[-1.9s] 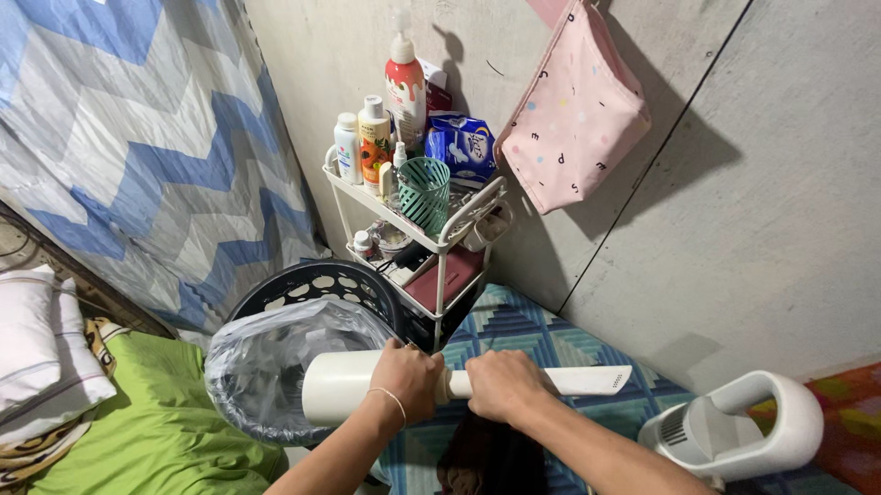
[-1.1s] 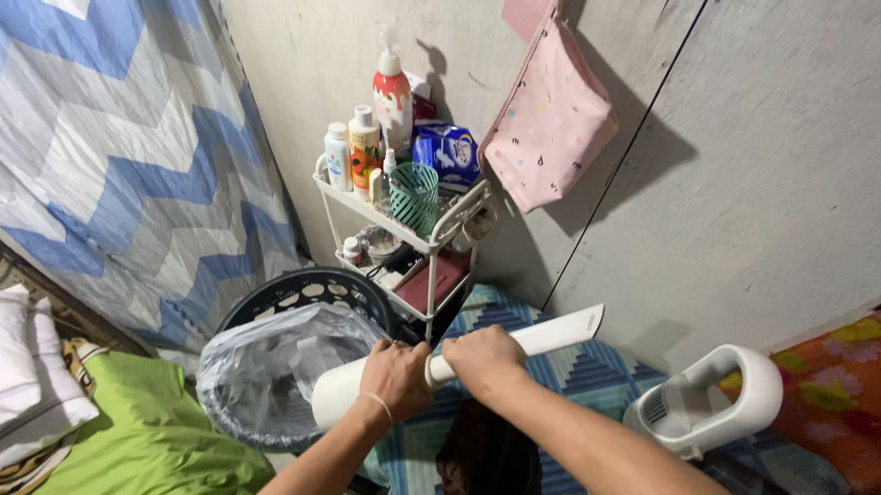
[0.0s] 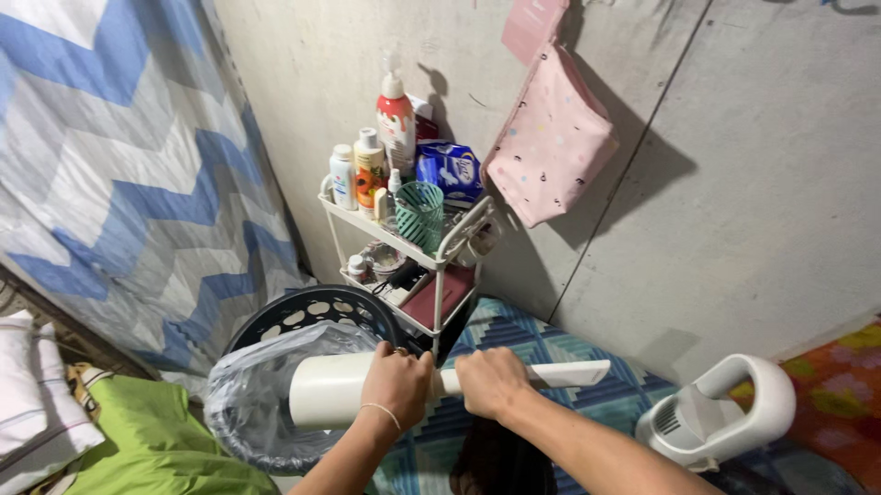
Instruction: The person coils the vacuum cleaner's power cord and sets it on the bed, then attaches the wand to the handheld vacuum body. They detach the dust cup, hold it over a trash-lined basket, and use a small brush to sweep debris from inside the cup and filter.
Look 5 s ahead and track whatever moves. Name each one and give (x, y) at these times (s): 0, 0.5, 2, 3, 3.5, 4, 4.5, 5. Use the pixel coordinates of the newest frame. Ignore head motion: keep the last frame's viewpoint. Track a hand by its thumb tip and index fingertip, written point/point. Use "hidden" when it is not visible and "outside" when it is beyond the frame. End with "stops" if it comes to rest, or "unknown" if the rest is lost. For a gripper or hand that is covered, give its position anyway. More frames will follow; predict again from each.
white vacuum dust cup with crevice nozzle: (344, 391) (355, 382) (365, 364) (268, 384) (256, 389) (220, 430) (230, 407) (255, 400)
small black brush with red band: hidden hidden hidden (515, 447) (528, 425) (327, 384) (296, 394) (315, 410)
left hand: (416, 385)/(418, 374) (405, 355)/(394, 337) (308, 348)/(323, 342) (203, 386)/(220, 371) (192, 397)/(214, 379) (161, 424)/(203, 401) (179, 427)/(205, 416) (198, 410)/(207, 416)
right hand: (476, 386)/(470, 379) (447, 350)/(438, 325) (449, 329)/(423, 346) (520, 428)/(523, 428) (508, 441)/(518, 435) (326, 392)/(325, 371) (255, 389)/(259, 389) (278, 400)/(280, 400)

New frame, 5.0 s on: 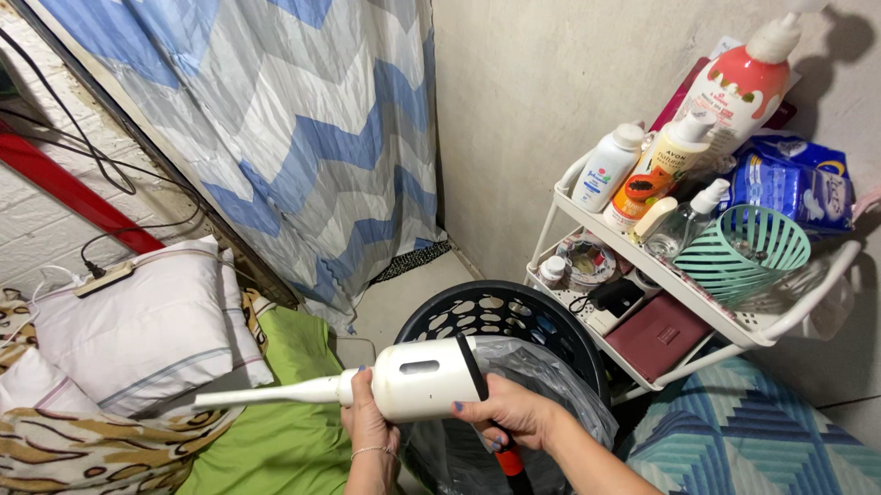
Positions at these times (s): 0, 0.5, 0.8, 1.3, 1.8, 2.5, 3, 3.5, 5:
white vacuum dust cup with crevice nozzle: (420, 381) (434, 386) (435, 390) (430, 398) (391, 397) (390, 407) (397, 397) (391, 391) (443, 392)
small black brush with red band: (496, 426) (499, 428) (496, 433) (501, 445) (528, 417) (462, 382) (479, 380) (541, 413) (549, 399)
round white vacuum filter with metal mesh: hidden hidden hidden hidden (445, 391) (449, 402) (457, 386) (500, 386) (515, 403)
left hand: (361, 369)/(364, 372) (378, 370)/(376, 372) (381, 377)/(368, 382) (371, 379)/(359, 387) (336, 389)/(353, 383) (340, 390)/(359, 384) (340, 387)/(356, 381) (332, 384)/(332, 388) (413, 362)/(372, 356)
right hand: (458, 405)/(452, 396) (462, 406)/(468, 410) (460, 405)/(466, 412) (464, 426)/(465, 417) (500, 377)/(492, 377) (459, 395)/(458, 391) (455, 374)/(463, 381) (520, 376)/(511, 383) (529, 393)/(540, 391)

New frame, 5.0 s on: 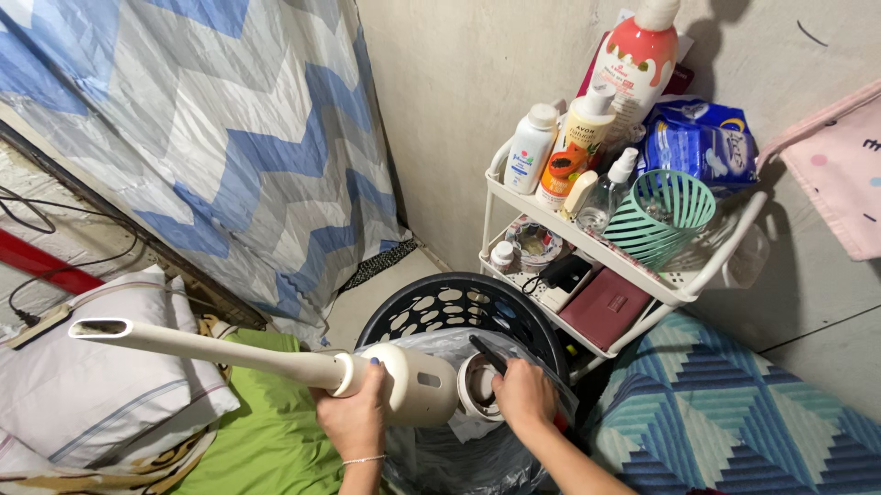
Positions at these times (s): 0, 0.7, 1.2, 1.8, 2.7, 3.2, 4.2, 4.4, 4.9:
white vacuum dust cup with crevice nozzle: (407, 386) (379, 374) (473, 342) (533, 370) (463, 337) (400, 338) (406, 373) stops
small black brush with red band: (515, 378) (555, 432) (671, 458) outside (756, 351) (495, 344) (482, 381) (478, 368) (470, 375)
round white vacuum filter with metal mesh: (480, 386) (518, 375) (640, 385) (763, 448) (781, 452) stops
left hand: (373, 362)/(332, 362) (315, 365)/(307, 368) (413, 323)/(419, 319) (483, 324)/(510, 323) (411, 320)/(433, 311) (340, 329)/(352, 325) (350, 345)/(361, 347) (348, 346)/(358, 347) (344, 350)/(356, 352)
right hand: (495, 375)/(506, 371) (515, 375)/(522, 384) (632, 385)/(638, 390) (790, 461)/(788, 469) (791, 321)/(779, 311) (541, 338)/(529, 341) (501, 381)/(483, 370) (500, 378)/(483, 366) (485, 374)/(472, 365)

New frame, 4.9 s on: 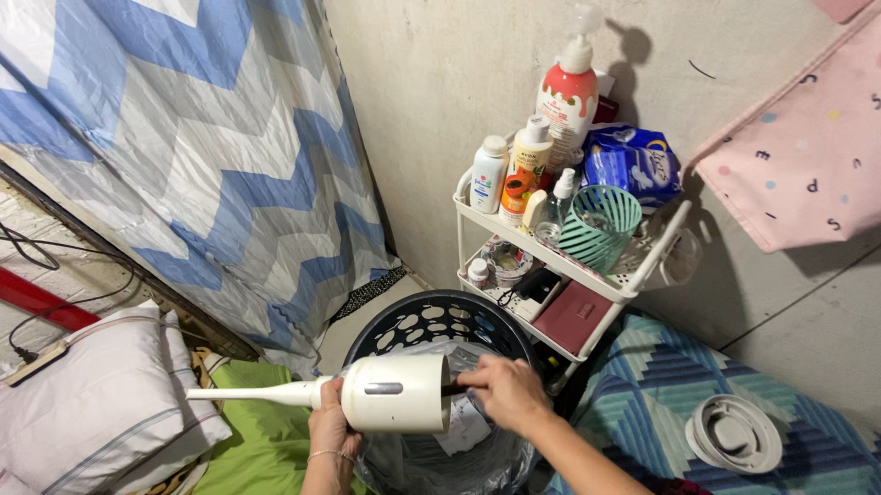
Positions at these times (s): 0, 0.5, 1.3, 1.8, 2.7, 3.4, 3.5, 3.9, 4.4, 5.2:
white vacuum dust cup with crevice nozzle: (391, 393) (389, 395) (401, 400) (408, 395) (363, 394) (379, 390) (375, 388) (374, 379) (383, 366) (395, 330)
small black brush with red band: (454, 389) (480, 401) (472, 406) (499, 390) (424, 396) (409, 409) (413, 391) (406, 390) (408, 380) (410, 369)
left hand: (334, 373)/(346, 375) (338, 368)/(306, 375) (389, 374)/(350, 373) (356, 357)/(348, 356) (328, 368)/(349, 356) (345, 360)/(364, 349) (342, 364)/(362, 351) (338, 352)/(356, 337) (349, 330)/(370, 319) (356, 302)/(377, 296)
right hand: (468, 387)/(456, 379) (507, 407)/(494, 397) (499, 419)/(483, 400) (519, 399)/(518, 391) (448, 422)/(456, 408) (419, 443)/(430, 422) (426, 443)/(439, 417) (415, 427)/(426, 416) (405, 430)/(406, 411) (419, 399)/(414, 376)

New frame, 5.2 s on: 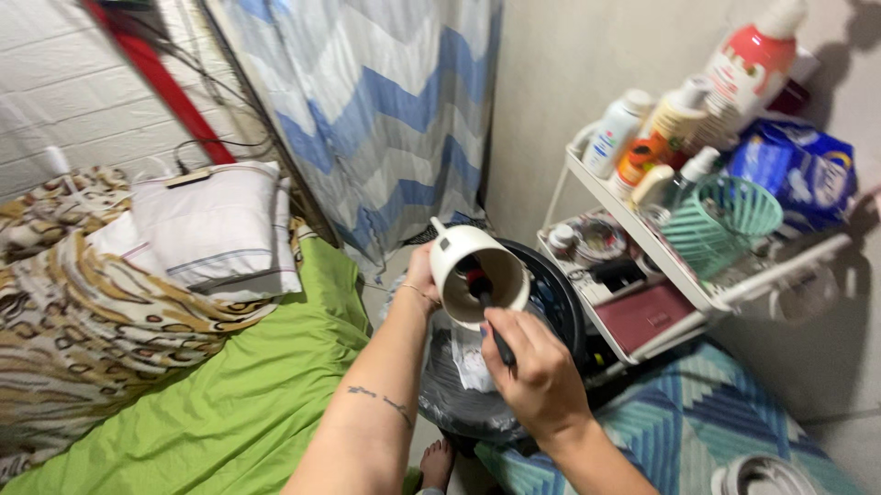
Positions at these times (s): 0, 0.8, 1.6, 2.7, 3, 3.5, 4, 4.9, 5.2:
white vacuum dust cup with crevice nozzle: (475, 272) (469, 284) (464, 294) (461, 288) (461, 291) (459, 288) stops
small black brush with red band: (487, 305) (488, 301) (501, 304) (474, 326) (476, 316) (476, 309) (484, 305) stops
left hand: (450, 232)/(471, 234) (447, 244)/(465, 243) (443, 251)/(461, 252) (437, 245)/(459, 243) (437, 251)/(459, 250) (441, 246)/(458, 251) (447, 241)/(465, 243) (436, 239)/(457, 235) (437, 237)/(458, 235)
right hand: (485, 335)/(488, 312) (489, 307)/(489, 295) (503, 296)/(506, 291) (474, 319)/(480, 307) (475, 319)/(479, 309) (478, 311)/(482, 303) (491, 307)/(494, 299) (477, 322)/(484, 312) (476, 326)/(483, 312)

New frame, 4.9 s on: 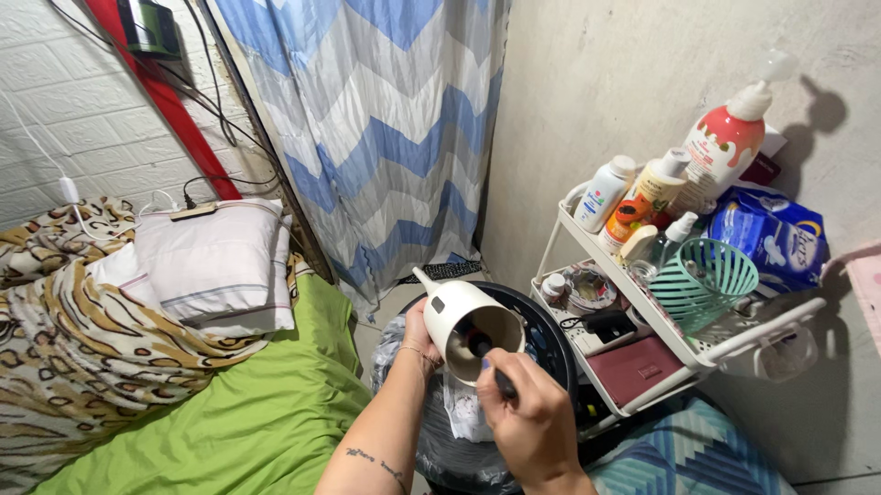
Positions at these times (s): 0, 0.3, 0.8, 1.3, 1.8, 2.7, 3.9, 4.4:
white vacuum dust cup with crevice nozzle: (468, 327) (467, 327) (472, 336) (493, 329) (483, 335) (472, 344) (460, 346) (447, 356)
small black brush with red band: (490, 363) (491, 358) (513, 366) (556, 357) (540, 383) (514, 368) (515, 376) (500, 390)
left hand: (441, 282)/(462, 279) (442, 280)/(463, 279) (444, 287)/(465, 287) (452, 281)/(483, 283) (441, 300)/(466, 302) (441, 310)/(465, 307) (434, 303)/(456, 303) (428, 314)/(453, 313)
right hand: (484, 369)/(491, 359) (483, 373)/(490, 359) (524, 363)/(527, 357) (570, 354)/(577, 349) (557, 377)/(549, 371) (535, 371)/(521, 362) (517, 372)/(518, 367) (496, 385)/(500, 377)

